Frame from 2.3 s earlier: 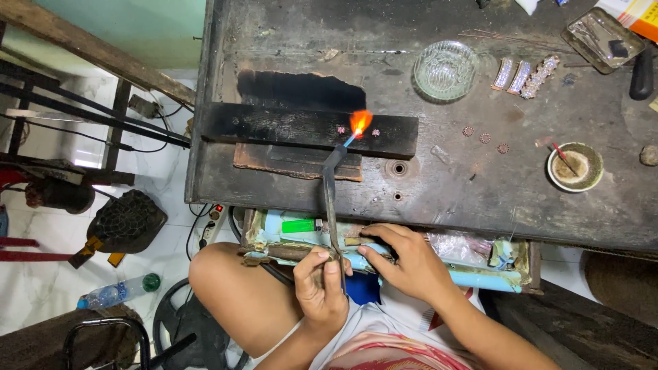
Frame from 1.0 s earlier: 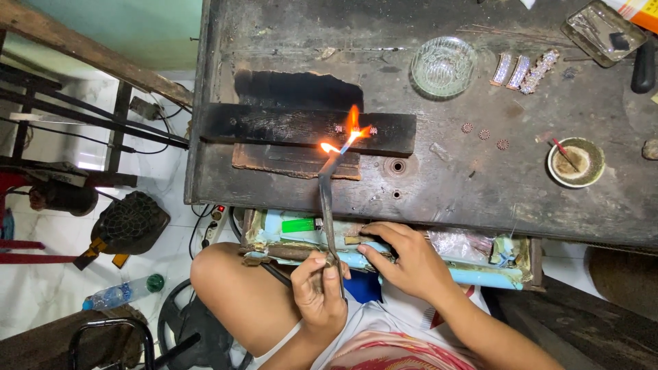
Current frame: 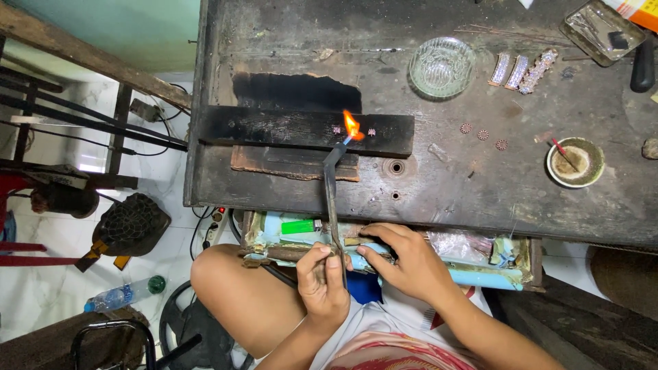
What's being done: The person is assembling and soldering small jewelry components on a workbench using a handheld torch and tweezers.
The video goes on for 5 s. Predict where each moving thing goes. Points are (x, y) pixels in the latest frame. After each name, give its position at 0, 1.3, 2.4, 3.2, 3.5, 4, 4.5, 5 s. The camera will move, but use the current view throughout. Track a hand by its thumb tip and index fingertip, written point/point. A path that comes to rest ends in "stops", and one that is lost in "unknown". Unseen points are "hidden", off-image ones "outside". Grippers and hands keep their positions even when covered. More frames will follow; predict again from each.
handheld gas soldering torch: (332, 220) (335, 220) (341, 234) stops
left hand: (334, 261)/(328, 252) (335, 259)/(328, 249) (341, 278)/(335, 269) stops

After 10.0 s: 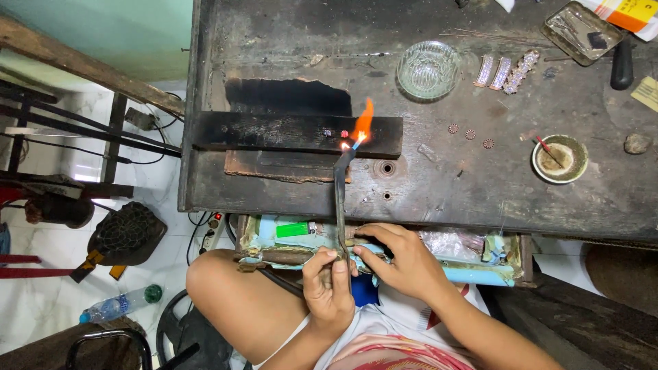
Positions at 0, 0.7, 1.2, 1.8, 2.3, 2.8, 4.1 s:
handheld gas soldering torch: (340, 224) (337, 224) (340, 220) (342, 219) (343, 217) (342, 217) (149, 110)
left hand: (340, 266)/(334, 256) (338, 268)/(329, 258) (340, 262)/(334, 251) (341, 259)/(336, 248) (341, 256)/(335, 245) (341, 254)/(335, 243) (158, 106)/(152, 112)
right hand: (357, 248)/(354, 234) (358, 249)/(355, 233) (358, 248)/(355, 234) (359, 248)/(354, 233) (359, 248)/(353, 232) (358, 249)/(353, 233) (342, 264)/(349, 254)

